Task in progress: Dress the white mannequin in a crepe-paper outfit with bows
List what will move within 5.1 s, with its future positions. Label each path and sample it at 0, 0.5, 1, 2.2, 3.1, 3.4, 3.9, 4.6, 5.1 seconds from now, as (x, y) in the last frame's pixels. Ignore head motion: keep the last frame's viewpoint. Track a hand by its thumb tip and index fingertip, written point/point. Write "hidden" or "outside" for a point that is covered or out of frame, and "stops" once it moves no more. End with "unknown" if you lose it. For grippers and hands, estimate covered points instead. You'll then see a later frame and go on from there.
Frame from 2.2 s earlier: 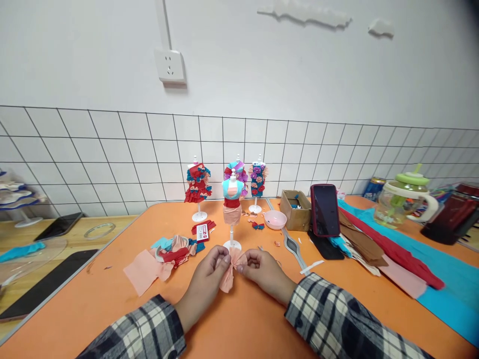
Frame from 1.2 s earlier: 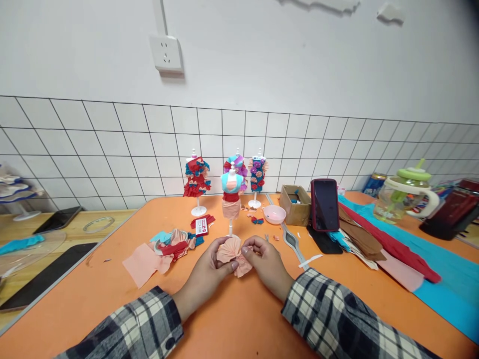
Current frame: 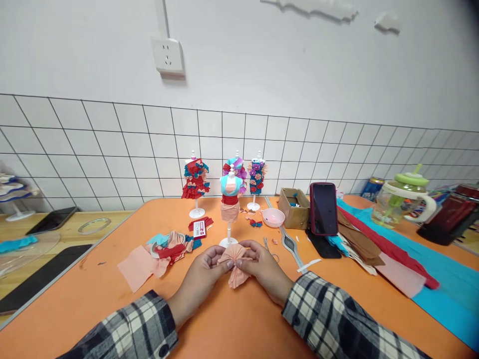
peach pleated crepe-paper bow: (236, 263) (230, 269) (231, 276) (235, 259) (226, 217) (229, 211) (236, 204) (238, 205) (240, 207)
white mannequin with blue, red and peach outfit: (230, 200) (230, 200) (230, 200) (230, 200) (229, 200) (243, 197) stops
left hand: (236, 260)/(232, 256) (231, 259)/(229, 246) (232, 266)/(234, 251) (234, 258)/(233, 258) (222, 228)/(225, 221) (234, 231)/(237, 223) (236, 232)/(241, 233) (235, 233)/(242, 236) (237, 234)/(244, 239)
right hand: (235, 261)/(236, 248) (243, 263)/(234, 258) (239, 270)/(233, 262) (238, 252)/(241, 258) (231, 215)/(233, 214) (230, 208)/(233, 211) (237, 202)/(240, 206) (240, 202)/(242, 205) (242, 206)/(253, 205)

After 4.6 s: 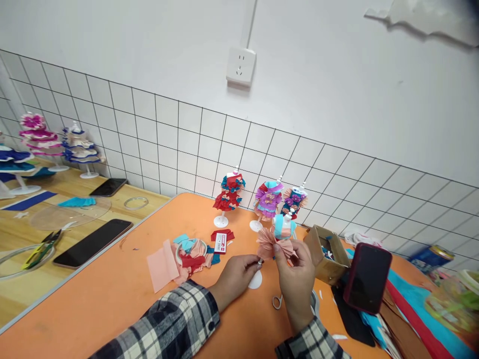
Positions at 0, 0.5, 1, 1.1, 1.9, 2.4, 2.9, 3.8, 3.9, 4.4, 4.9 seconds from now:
peach pleated crepe-paper bow: (274, 245) (276, 248) (278, 251) (279, 252) (273, 248) (258, 237) (269, 240) (265, 241) (265, 241) (284, 251) (280, 246)
white mannequin with blue, red and peach outfit: (281, 236) (283, 239) (285, 242) (286, 243) (281, 239) (267, 233) (264, 240) (258, 245) (259, 246) (278, 256) (272, 257)
left hand: (259, 266)/(265, 270) (262, 269)/(266, 275) (262, 270)/(266, 276) (262, 271)/(266, 277) (260, 269)/(264, 276) (252, 260)/(256, 263) (250, 266)/(250, 268) (240, 291)/(241, 266) (240, 291)/(241, 267) (256, 290)/(259, 284) (260, 291)/(261, 291)
right hand: (278, 244)/(278, 246) (279, 248)/(291, 250) (281, 254)/(290, 261) (285, 256)/(288, 259) (276, 268)/(279, 257) (262, 315)/(250, 307) (269, 315)/(256, 309) (282, 304)/(273, 303) (281, 308)/(273, 307) (264, 296)/(258, 295) (292, 294)/(290, 281)

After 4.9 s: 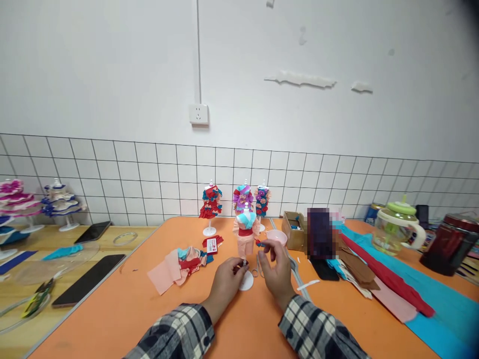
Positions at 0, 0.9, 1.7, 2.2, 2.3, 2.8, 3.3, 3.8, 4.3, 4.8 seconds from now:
peach pleated crepe-paper bow: (254, 229) (238, 232) (239, 325) (243, 347) (245, 345) (242, 341) (240, 340) (241, 342) (239, 339) (240, 331)
white mannequin with blue, red and peach outfit: (245, 232) (245, 238) (239, 304) (246, 317) (249, 318) (249, 319) (245, 320) (245, 316) (244, 314) (243, 308)
left hand: (247, 267)/(248, 268) (248, 270)/(250, 274) (190, 295)/(189, 311) (250, 315)/(254, 314) (249, 316)/(256, 316) (243, 310)/(249, 316) (245, 305)/(250, 307) (243, 306)/(252, 306) (241, 305)/(251, 299) (235, 290)/(248, 279)
right hand: (262, 250)/(261, 244) (249, 227)/(258, 214) (268, 274)/(265, 274) (256, 300)/(256, 305) (257, 299)/(256, 305) (260, 301)/(253, 302) (259, 316)/(251, 317) (259, 316)/(252, 311) (261, 316)/(253, 309) (263, 330)/(254, 292)

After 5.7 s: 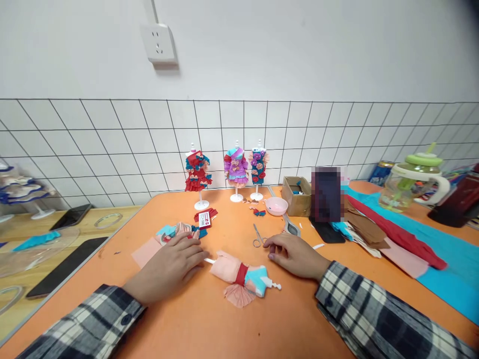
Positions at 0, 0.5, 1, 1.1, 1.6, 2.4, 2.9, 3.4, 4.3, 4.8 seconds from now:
peach pleated crepe-paper bow: (239, 294) (209, 216) (228, 193) (230, 196) (226, 201) (229, 199) stops
white mannequin with blue, red and peach outfit: (240, 274) (210, 206) (229, 195) (231, 195) (228, 200) (231, 196) stops
left hand: (201, 262)/(210, 257) (210, 243)/(213, 242) (233, 225)/(235, 222) (233, 226)/(235, 223) (233, 239)/(235, 236) (228, 240)/(230, 225) (177, 243)/(180, 235) (164, 233)/(166, 231) (165, 258)/(171, 238) (165, 250)/(169, 243)
right hand: (272, 255)/(264, 248) (263, 262)/(254, 245) (265, 258)/(256, 253) (266, 258)/(257, 253) (270, 254)/(263, 253) (287, 233)/(284, 214) (299, 226)/(295, 210) (305, 226)/(302, 205) (180, 249)/(178, 243) (192, 238)/(186, 236)

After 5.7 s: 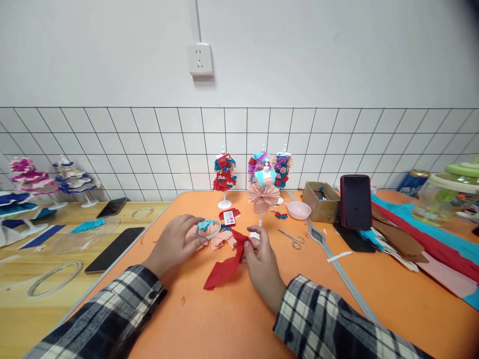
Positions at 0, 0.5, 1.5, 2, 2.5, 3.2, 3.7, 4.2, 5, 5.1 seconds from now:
red crepe-paper strip: (227, 265) (251, 261) (229, 267) (237, 274) (240, 278) (238, 306) (234, 324) (238, 319) (240, 330) (240, 329)
small metal scissors: (293, 238) (291, 239) (287, 239) (272, 292) (269, 290) (272, 299) (270, 313) stops
left hand: (210, 241)/(209, 226) (249, 271)/(248, 282) (238, 254)/(239, 250) (247, 268)/(244, 255) (251, 274)/(247, 265) (251, 294)/(256, 280) (254, 304)/(253, 306) (253, 297)/(253, 297) (260, 312)/(255, 313) (259, 312)/(254, 313)
right hand: (244, 242)/(246, 232) (279, 231)/(282, 222) (298, 244)/(292, 244) (273, 309)/(271, 310) (270, 314)/(263, 313) (286, 318)/(261, 331) (288, 333)/(264, 356) (286, 331)/(264, 346) (284, 331)/(269, 350) (282, 333)/(269, 349)

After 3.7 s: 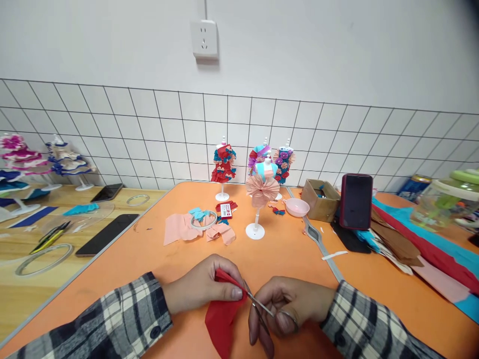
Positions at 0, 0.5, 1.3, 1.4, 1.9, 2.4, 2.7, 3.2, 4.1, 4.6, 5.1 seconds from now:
red crepe-paper strip: (224, 314) (228, 310) (230, 320) (230, 319) (230, 302) (231, 315) (233, 323) (229, 333) (228, 337) (227, 338) (222, 343)
small metal scissors: (261, 306) (261, 304) (259, 306) (259, 306) (258, 288) (260, 300) (258, 308) (258, 308) (255, 319) (255, 311) (256, 305)
left hand: (246, 297)/(245, 299) (245, 289)/(245, 290) (251, 305)/(246, 305) (251, 305)/(245, 305) (247, 277)/(246, 274) (251, 292)/(247, 296) (253, 304)/(251, 307) (253, 317)/(252, 311) (252, 325)/(249, 316) (252, 323)/(246, 311) (255, 332)/(252, 330)
right hand: (280, 328)/(253, 348) (277, 326)/(253, 339) (275, 325)/(258, 343) (273, 327)/(258, 342) (271, 307)/(258, 318) (272, 320)/(257, 330) (271, 332)/(257, 340) (268, 320)/(254, 342) (267, 355)/(255, 348) (267, 336)/(256, 342) (269, 321)/(254, 335)

